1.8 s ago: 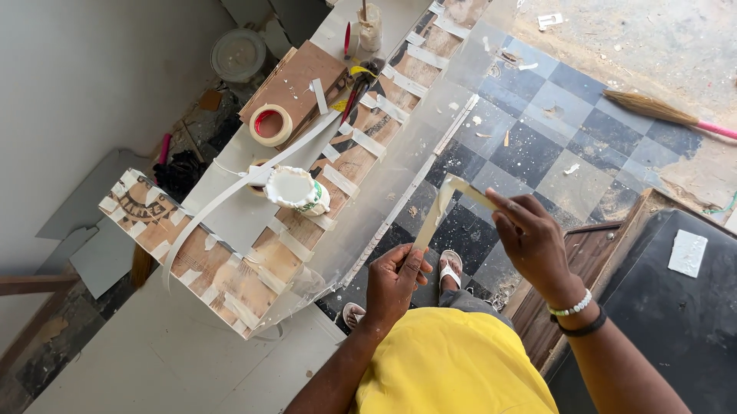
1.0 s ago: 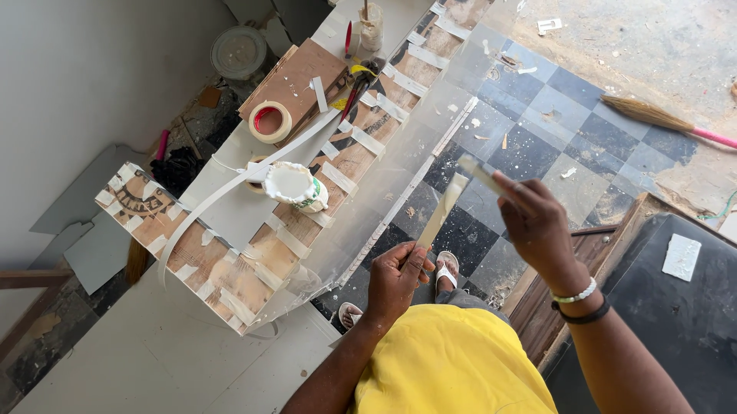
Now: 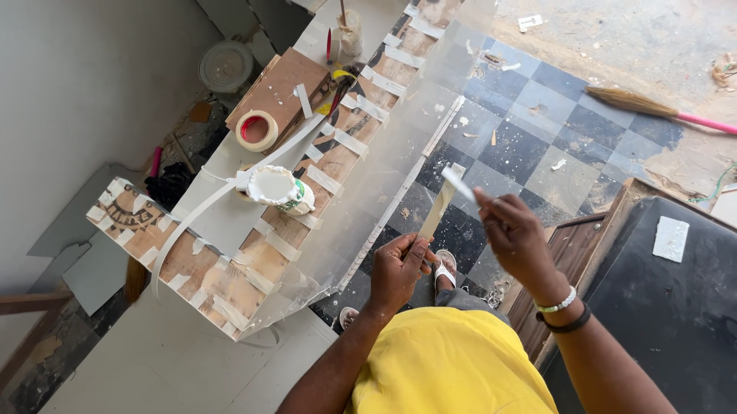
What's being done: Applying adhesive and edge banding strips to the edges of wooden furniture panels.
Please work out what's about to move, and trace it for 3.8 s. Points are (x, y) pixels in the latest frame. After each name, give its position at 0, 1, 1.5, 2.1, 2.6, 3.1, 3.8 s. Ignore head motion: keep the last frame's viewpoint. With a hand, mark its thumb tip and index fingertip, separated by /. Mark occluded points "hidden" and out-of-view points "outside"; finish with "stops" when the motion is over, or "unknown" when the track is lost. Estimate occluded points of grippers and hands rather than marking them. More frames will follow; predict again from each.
beige edge banding strip: (439, 207) (455, 230) (517, 217) (494, 217) (493, 216) (499, 222) (500, 215)
thin glue spreader blade: (462, 187) (451, 259) (498, 237) (500, 233) (544, 190) (507, 215) (506, 212)
left hand: (424, 240)/(432, 241) (427, 265)/(432, 260) (481, 256)/(478, 250) (465, 278)/(462, 273) (463, 277)/(459, 271) (468, 279)/(465, 273) (471, 269)/(469, 263)
right hand: (482, 218)/(473, 196) (454, 283)/(461, 260) (492, 258)/(489, 254) (505, 262)/(503, 237) (558, 225)/(555, 201) (521, 251)/(514, 234) (532, 241)/(520, 222)

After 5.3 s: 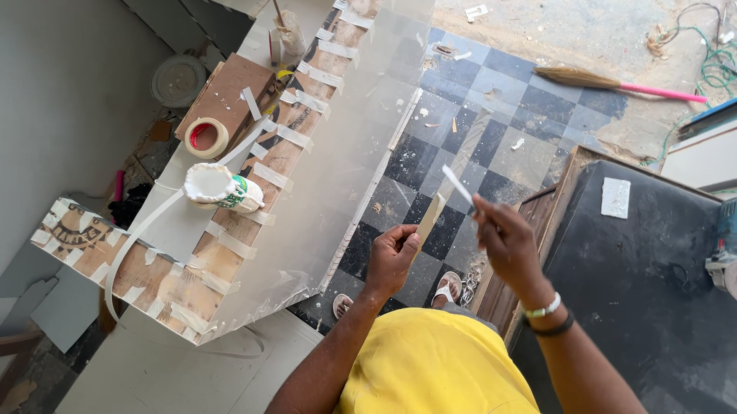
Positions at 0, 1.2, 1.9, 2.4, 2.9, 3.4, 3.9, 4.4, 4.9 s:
beige edge banding strip: (450, 179) (484, 181) (462, 198) (461, 184) (448, 191) (439, 188) (436, 200) (450, 197) (364, 255)
thin glue spreader blade: (461, 187) (488, 207) (459, 204) (475, 200) (442, 212) (463, 180) (452, 239) (439, 226) (272, 177)
left hand: (417, 236)/(421, 229) (441, 250)/(443, 244) (437, 253)/(437, 249) (429, 245)/(429, 240) (425, 239)/(429, 233) (423, 239)/(424, 229) (427, 238)/(430, 226) (418, 262)/(417, 253) (340, 297)/(344, 287)
right hand: (480, 223)/(469, 207) (465, 227)/(463, 234) (485, 226)/(474, 214) (484, 237)/(479, 215) (454, 245)/(449, 226) (483, 210)/(477, 189) (467, 262)/(460, 243) (430, 255)/(430, 257) (310, 190)/(296, 165)

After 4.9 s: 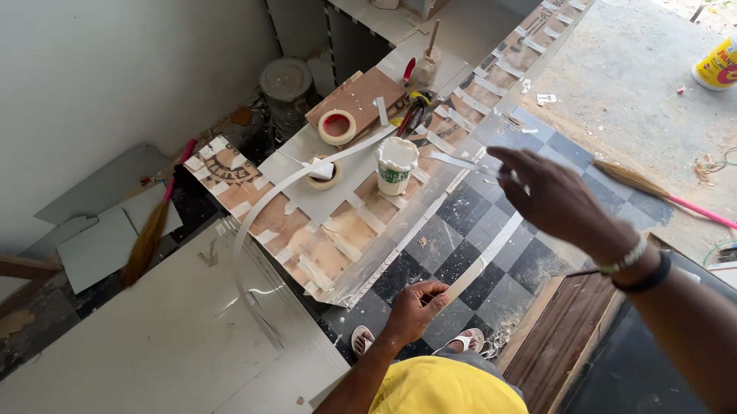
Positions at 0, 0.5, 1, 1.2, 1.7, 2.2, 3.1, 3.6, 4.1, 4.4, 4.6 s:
beige edge banding strip: (480, 263) (443, 245) (446, 233) (452, 231) (458, 223) (486, 210) (516, 222) (513, 232) (523, 243) (516, 244) (527, 247)
thin glue spreader blade: (463, 163) (394, 144) (444, 149) (426, 145) (417, 148) (493, 223) (514, 224) (539, 229) (527, 240) (539, 253) (548, 225)
left hand: (448, 296)/(448, 289) (410, 291)/(412, 284) (421, 277)/(423, 271) (429, 271)/(430, 264) (439, 266)/(439, 260) (463, 258)/(459, 251) (496, 257)/(491, 250) (501, 266)/(499, 255) (510, 273)/(513, 249) (508, 269)/(508, 250) (515, 273)/(515, 253)
right hand: (499, 182)/(489, 159) (413, 143)/(413, 142) (471, 155)/(460, 146) (454, 163)/(444, 158) (443, 164)/(425, 166) (510, 243)/(494, 248) (540, 247)/(528, 235) (553, 261)/(543, 251) (533, 271)/(528, 254) (552, 284)/(544, 269) (565, 252)/(557, 239)

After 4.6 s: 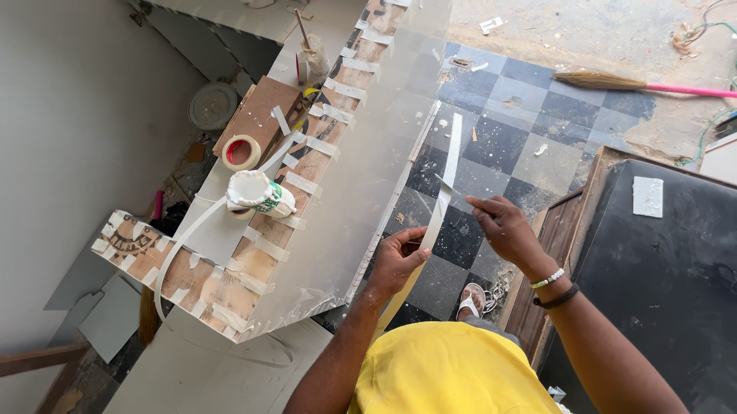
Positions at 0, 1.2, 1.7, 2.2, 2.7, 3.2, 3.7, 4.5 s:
beige edge banding strip: (436, 221) (435, 227) (444, 216) (439, 234) (440, 237) (431, 236) (423, 248) (421, 260)
thin glue spreader blade: (454, 191) (445, 212) (435, 223) (476, 214) (457, 219) (456, 239) (430, 223) (443, 220)
left hand: (429, 251)/(429, 230) (426, 246)/(431, 224) (431, 238)/(425, 215) (430, 259)/(430, 256) (432, 262)/(431, 258) (419, 261)/(423, 249) (421, 266)/(424, 247) (423, 272)/(422, 246)
right hand: (475, 214)/(468, 201) (463, 245)/(453, 229) (444, 256)/(438, 237) (490, 243)/(479, 230) (479, 235)/(467, 226) (478, 270)/(469, 257) (453, 250)/(442, 239) (464, 233)/(454, 225)

